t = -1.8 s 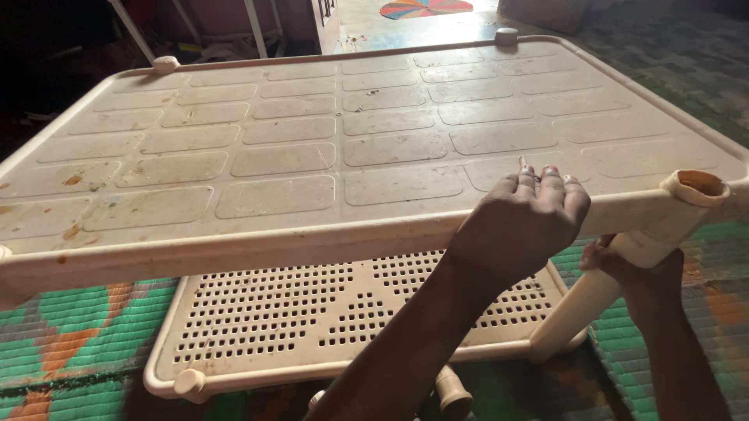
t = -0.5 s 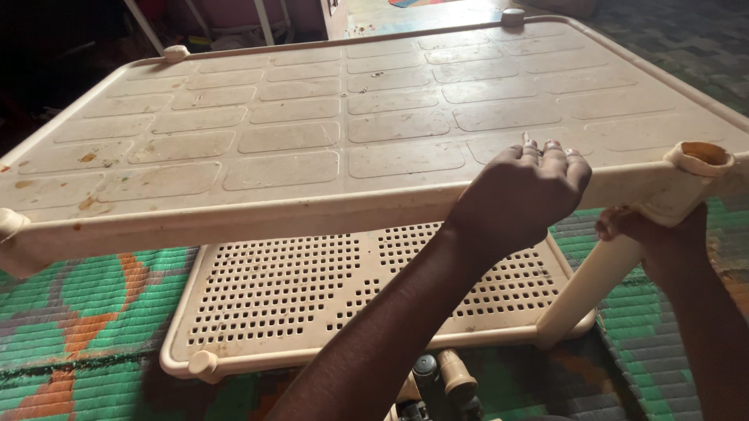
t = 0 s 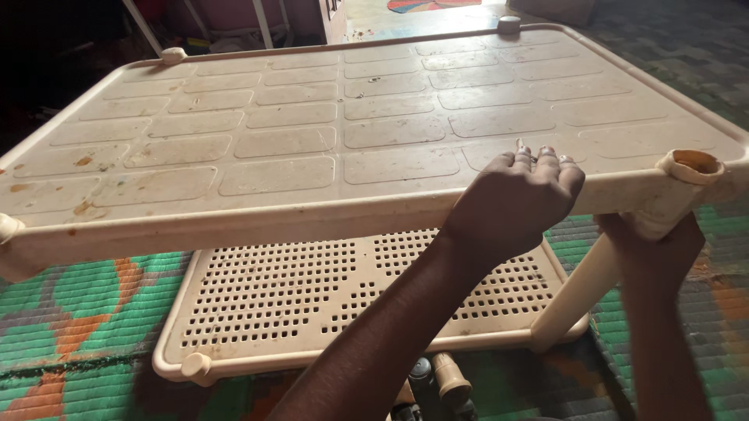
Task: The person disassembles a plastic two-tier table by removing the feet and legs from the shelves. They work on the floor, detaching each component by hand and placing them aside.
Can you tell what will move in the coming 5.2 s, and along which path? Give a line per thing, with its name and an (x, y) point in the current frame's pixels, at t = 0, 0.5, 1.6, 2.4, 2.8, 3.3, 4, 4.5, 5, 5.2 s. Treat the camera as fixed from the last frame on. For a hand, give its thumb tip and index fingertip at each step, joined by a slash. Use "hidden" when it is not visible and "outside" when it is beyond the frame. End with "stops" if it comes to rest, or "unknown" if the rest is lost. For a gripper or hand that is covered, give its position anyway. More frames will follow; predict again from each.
beige plastic tube leg: (597, 276) (586, 282) (600, 275) (588, 274) (596, 273) (595, 271) (589, 276) (599, 275) (585, 280) (578, 285)
right hand: (601, 209)/(628, 196) (595, 201)/(624, 197) (603, 221)/(618, 198) (593, 207)/(615, 192) (595, 229)/(608, 202) (593, 231)/(606, 210) (596, 210)/(625, 196) (592, 230)/(609, 209) (589, 209)/(628, 198) (591, 209)/(622, 206)

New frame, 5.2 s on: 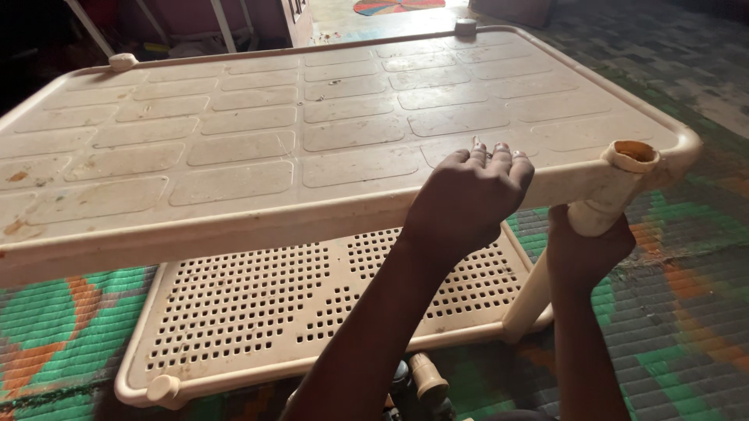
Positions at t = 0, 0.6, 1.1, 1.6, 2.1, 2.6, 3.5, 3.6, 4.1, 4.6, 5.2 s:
beige plastic tube leg: (542, 278) (557, 269) (551, 267) (550, 269) (559, 266) (557, 268) (550, 269) (549, 271) (557, 270) (545, 273) (545, 272)
right hand: (549, 204)/(577, 199) (546, 233)/(561, 213) (550, 216)/(578, 198) (552, 197)/(577, 191) (555, 223)/(568, 206) (557, 234)/(567, 209) (551, 205)/(571, 193) (553, 209)/(570, 194) (556, 232)/(564, 206) (554, 206)/(584, 192) (550, 205)/(571, 195)

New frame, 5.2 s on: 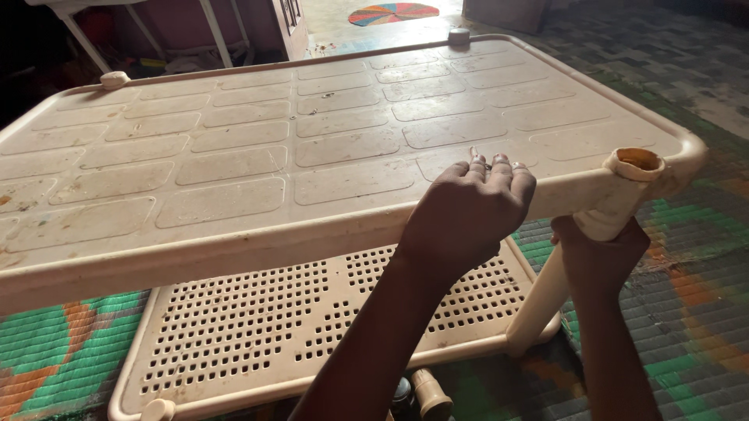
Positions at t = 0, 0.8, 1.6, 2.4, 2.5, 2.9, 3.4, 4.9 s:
beige plastic tube leg: (552, 283) (560, 279) (556, 282) (564, 283) (567, 283) (558, 277) (553, 279) (547, 281)
right hand: (555, 214)/(575, 204) (553, 229)/(566, 217) (556, 202)/(578, 195) (565, 238)/(571, 216) (565, 241)/(572, 222) (559, 220)/(585, 198) (555, 196)/(579, 193) (555, 193)/(580, 196)

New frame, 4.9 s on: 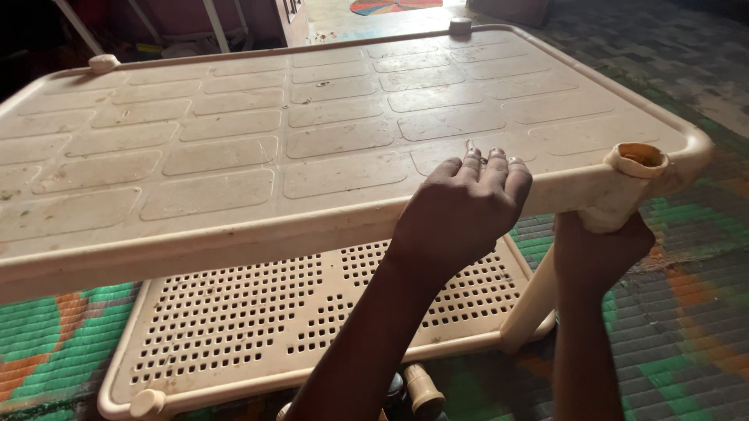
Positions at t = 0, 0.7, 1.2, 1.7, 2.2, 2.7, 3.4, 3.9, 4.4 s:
beige plastic tube leg: (543, 283) (561, 276) (560, 274) (564, 289) (567, 299) (577, 287) (581, 277) (588, 275) (578, 283)
left hand: (504, 185)/(503, 167) (498, 184)/(505, 162) (481, 180)/(494, 166) (486, 178)/(496, 159) (503, 196)/(504, 180) (529, 303)/(548, 283) (443, 342)/(463, 324) (441, 342)/(464, 330) (443, 341)/(463, 331)
right hand: (553, 193)/(579, 196) (556, 225)/(569, 204) (558, 245)/(569, 224) (568, 267)/(579, 248) (573, 266)/(589, 244) (543, 277)/(560, 271) (529, 284)/(544, 283) (532, 293)/(547, 287) (531, 292)/(551, 280)

